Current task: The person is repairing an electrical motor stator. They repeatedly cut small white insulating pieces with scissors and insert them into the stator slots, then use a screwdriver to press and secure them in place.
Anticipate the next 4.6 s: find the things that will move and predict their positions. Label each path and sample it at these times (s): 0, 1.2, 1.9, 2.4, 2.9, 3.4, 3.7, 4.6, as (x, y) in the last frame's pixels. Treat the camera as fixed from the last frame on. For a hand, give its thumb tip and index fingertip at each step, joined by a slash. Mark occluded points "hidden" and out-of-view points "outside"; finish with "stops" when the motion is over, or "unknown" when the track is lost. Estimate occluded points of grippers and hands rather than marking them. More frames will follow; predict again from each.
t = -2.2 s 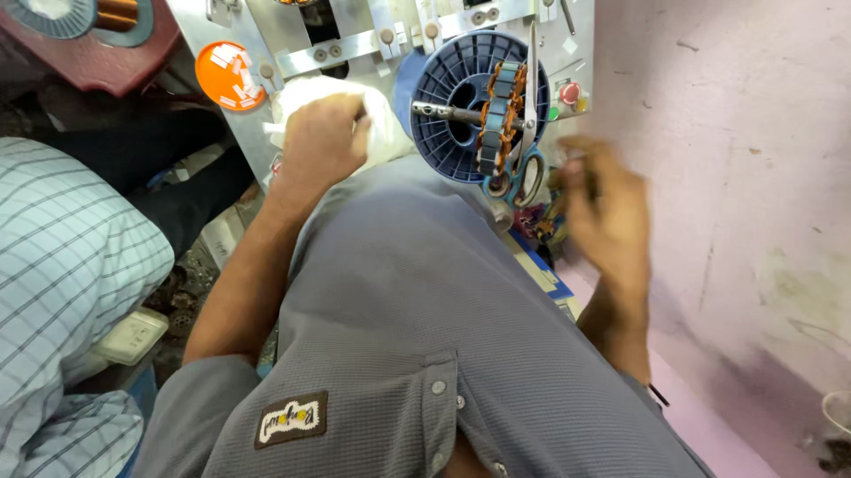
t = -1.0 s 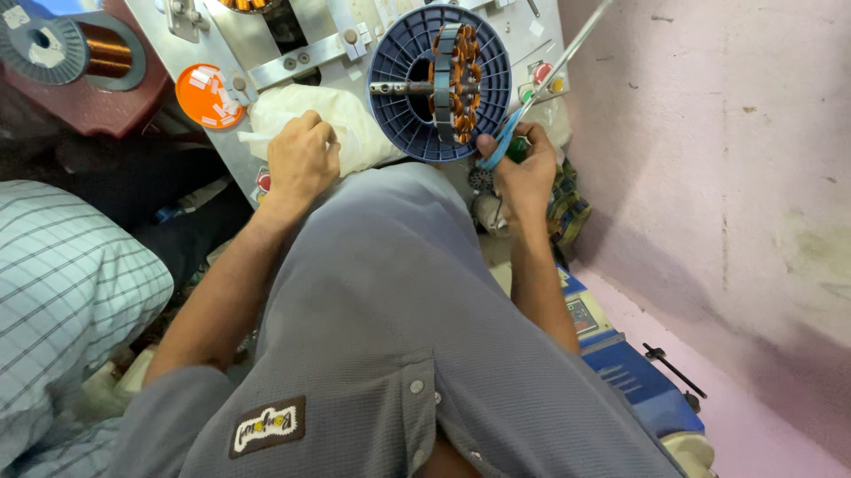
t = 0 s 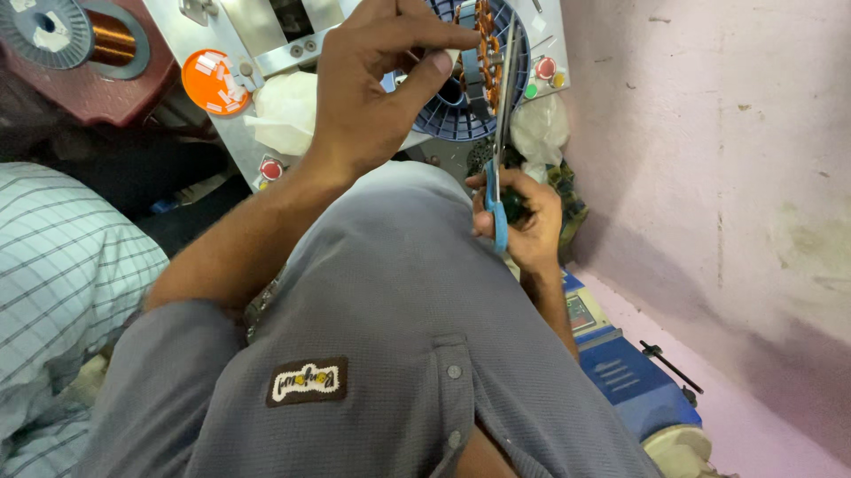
blue-handled scissors: (501, 133) (489, 133) (528, 79) (510, 96) stops
green-handled screwdriver: (513, 206) (507, 207) (563, 148) (526, 178) (526, 174) (542, 162) (534, 169) (525, 167)
small white insulating piece: (452, 54) (473, 32) (493, 130) (487, 138) (484, 140) (497, 132) (494, 138) (486, 135)
left hand: (448, 53)/(464, 33) (473, 38)/(475, 21) (483, 128)/(480, 123) (482, 132)/(483, 126) (479, 132)/(482, 126) (485, 127)/(486, 126) (491, 150)/(493, 134) (483, 138)/(482, 129)
right hand: (474, 218)/(477, 183) (464, 207)/(472, 184) (514, 131)/(525, 110) (493, 143)/(502, 137) (493, 142)/(501, 137) (494, 135)/(512, 131) (503, 138)/(501, 129) (496, 132)/(503, 128)

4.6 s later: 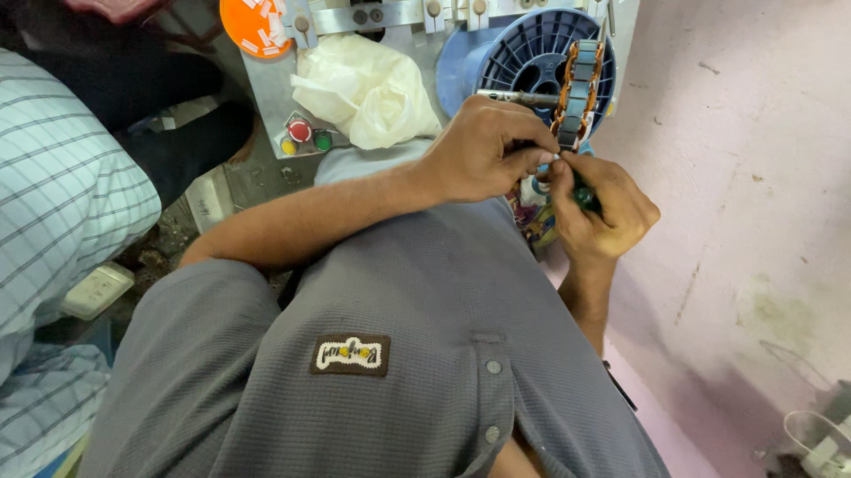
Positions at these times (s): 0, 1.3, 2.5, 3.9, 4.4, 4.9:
green-handled screwdriver: (584, 198) (646, 179) (611, 177) (658, 120) (663, 139) (660, 116)
copper-wound stator with shaft: (578, 97) (578, 97) (579, 112) (581, 113) stops
small white insulating piece: (553, 157) (611, 143) (592, 133) (593, 128) (594, 138) (593, 135)
left hand: (550, 159)/(552, 150) (530, 85)/(523, 58) (562, 127)/(589, 99) (563, 138)/(601, 88) (560, 152)/(603, 98) (559, 152)/(601, 100)
right hand: (563, 156)/(573, 154) (603, 148)/(628, 146) (590, 143)/(603, 137) (603, 130)/(612, 114) (604, 141)/(611, 127) (593, 131)/(613, 122)

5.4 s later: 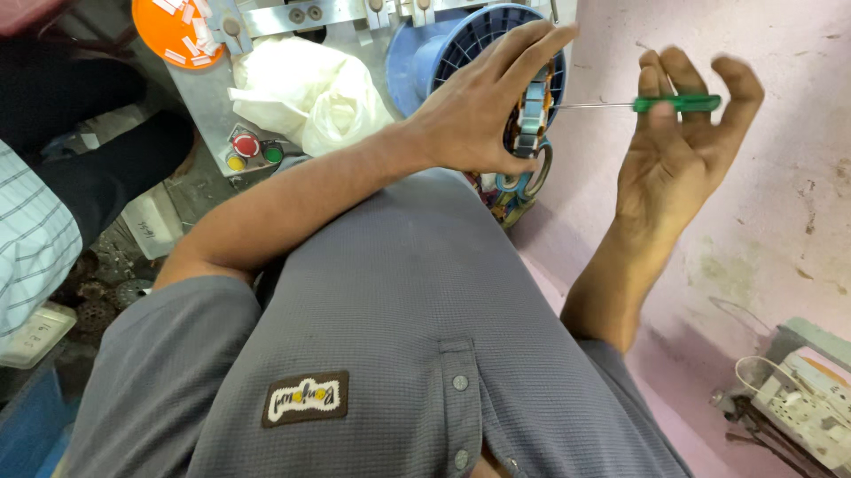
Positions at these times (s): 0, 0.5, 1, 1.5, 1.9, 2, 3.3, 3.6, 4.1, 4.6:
blue-handled scissors: (537, 154) (537, 154) (537, 154) (537, 154) (537, 154) (537, 154) (542, 130) (548, 161) (625, 176) (524, 175)
green-handled screwdriver: (645, 104) (609, 178) (585, 188) (596, 134) (635, 122) (638, 117) (543, 176) (558, 196) (606, 227) (529, 244)
copper-wound stator with shaft: (533, 106) (538, 121) (550, 110) (545, 108) (548, 113) (555, 115) (558, 135) stops
small white insulating piece: hidden hidden hidden hidden hidden hidden hidden hidden (345, 119) (474, 81)
left hand: (532, 158)/(564, 30) (515, 143)/(562, 62) (510, 125)/(543, 77) (513, 119)/(537, 81) (520, 117)/(549, 84) (526, 122)/(550, 91) (339, 137)/(341, 135) (351, 130)/(341, 128) (348, 120)/(335, 109) (467, 96)/(470, 69)
right hand: (658, 92)/(718, 64) (582, 162)/(685, 189) (562, 171)/(646, 217) (566, 135)/(650, 135) (626, 115)/(744, 127) (617, 115)/(737, 121) (508, 181)/(553, 164) (523, 192)/(551, 191) (573, 215)/(583, 201) (490, 257)/(488, 217)

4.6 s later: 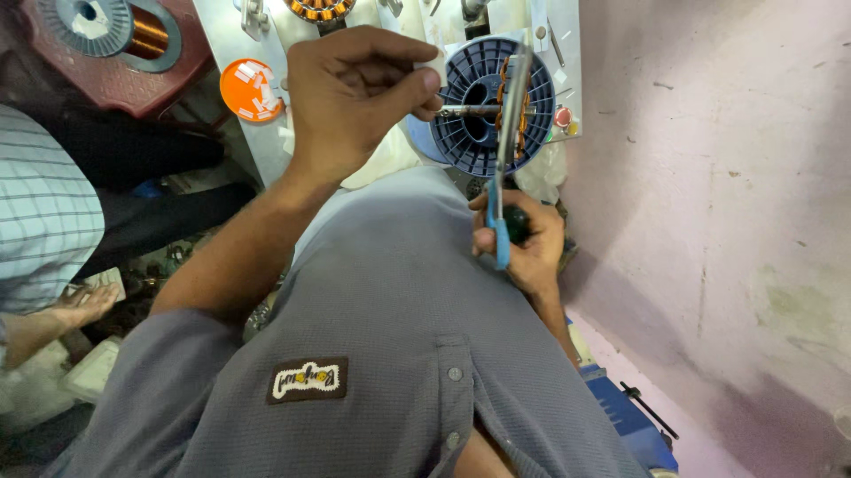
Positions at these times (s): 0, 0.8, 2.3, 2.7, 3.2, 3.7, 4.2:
blue-handled scissors: (503, 159) (472, 153) (537, 117) stops
green-handled screwdriver: (515, 223) (494, 221) (533, 201) (527, 204) (555, 200) (539, 207) (532, 203)
small white insulating piece: (433, 64) (454, 45) (501, 172) (498, 171) (514, 178) (512, 174) (501, 172)
left hand: (429, 76)/(430, 55) (446, 54)/(448, 35) (496, 172)/(500, 164) (490, 167)/(498, 160) (504, 189)/(510, 178) (503, 177)/(502, 171) (492, 171)/(498, 164)
right hand: (476, 234)/(477, 204) (451, 227)/(460, 205) (507, 179)/(516, 168) (502, 179)/(512, 170) (523, 178)/(530, 167) (519, 180)/(521, 171) (504, 182)/(515, 170)

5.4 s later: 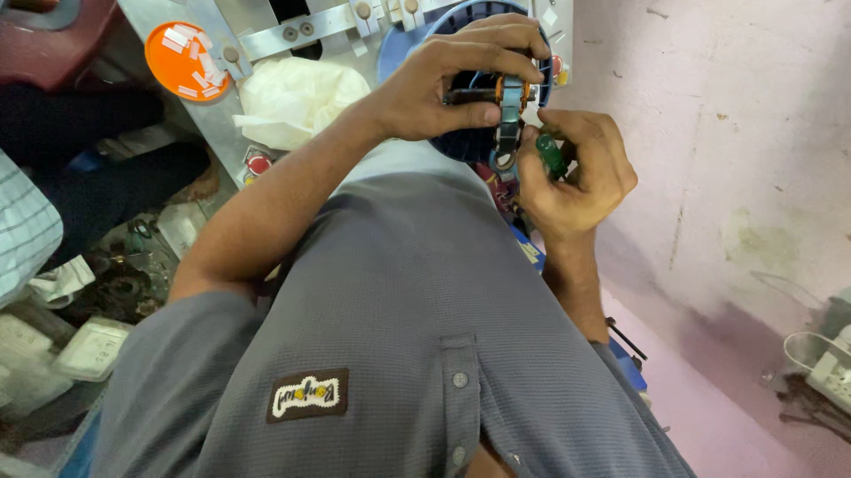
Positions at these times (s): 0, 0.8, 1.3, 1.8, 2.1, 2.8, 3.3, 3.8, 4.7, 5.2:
green-handled screwdriver: (549, 154) (542, 137) (590, 102) (590, 85) (591, 80) (653, 78) (622, 152) (636, 149) (645, 145) (649, 131)
left hand: (500, 127)/(534, 81) (507, 110)/(537, 79) (504, 132)/(541, 74) (506, 134)/(543, 70) (504, 136)/(543, 69) (516, 161)/(555, 44) (524, 159)/(553, 56) (517, 162)/(538, 47) (501, 168)/(548, 74) (510, 130)/(546, 71)
right hand: (534, 132)/(549, 118) (529, 125)/(538, 106) (539, 119)/(549, 101) (540, 123)/(549, 93) (538, 118)/(552, 96) (635, 74)/(723, 15) (597, 136)/(698, 150) (616, 136)/(707, 139) (626, 138)/(714, 134) (623, 126)/(733, 116)

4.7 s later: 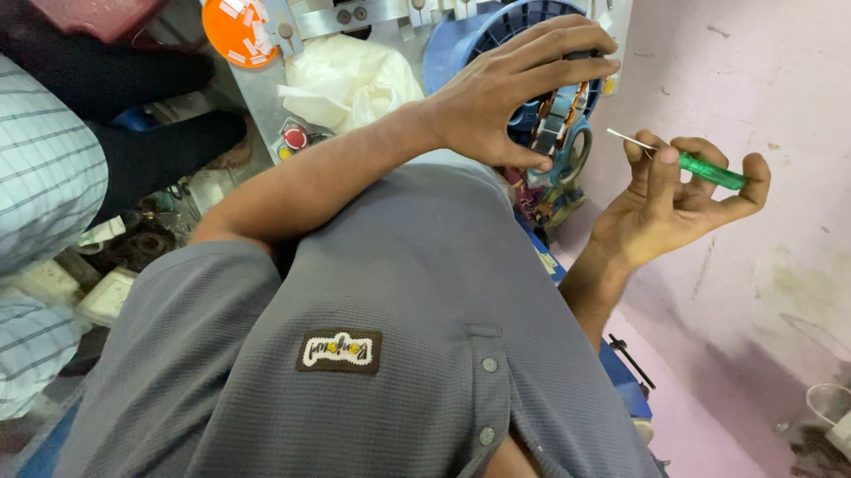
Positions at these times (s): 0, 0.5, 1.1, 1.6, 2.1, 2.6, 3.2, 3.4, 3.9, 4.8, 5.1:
blue-handled scissors: (574, 143) (574, 143) (574, 143) (574, 143) (574, 143) (574, 143) (574, 143) (574, 143) (642, 144) (781, 256) (660, 202)
green-handled screwdriver: (682, 159) (690, 145) (659, 170) (606, 189) (693, 147) (683, 113) (699, 195) (597, 179) (621, 176) (688, 261) (622, 225)
copper-wound stator with shaft: (562, 109) (572, 97) (567, 103) (562, 114) (563, 119) (571, 123) (586, 103) stops
left hand: (534, 162)/(602, 68) (553, 121)/(599, 66) (555, 111)/(601, 66) (554, 123)/(587, 96) (562, 110)/(595, 91) (567, 123)/(590, 105) (437, 83)/(428, 80) (395, 131)/(395, 125) (384, 122)/(386, 120) (387, 114)/(388, 112) (392, 133)/(394, 118)
right hand: (665, 148)/(754, 157) (665, 136)/(777, 140) (633, 155)/(752, 183) (591, 165)/(643, 209) (649, 124)/(765, 147) (639, 114)/(750, 96) (706, 161)/(705, 142) (579, 167)/(604, 151) (585, 181)/(619, 175) (656, 227)/(703, 219) (572, 215)/(596, 190)

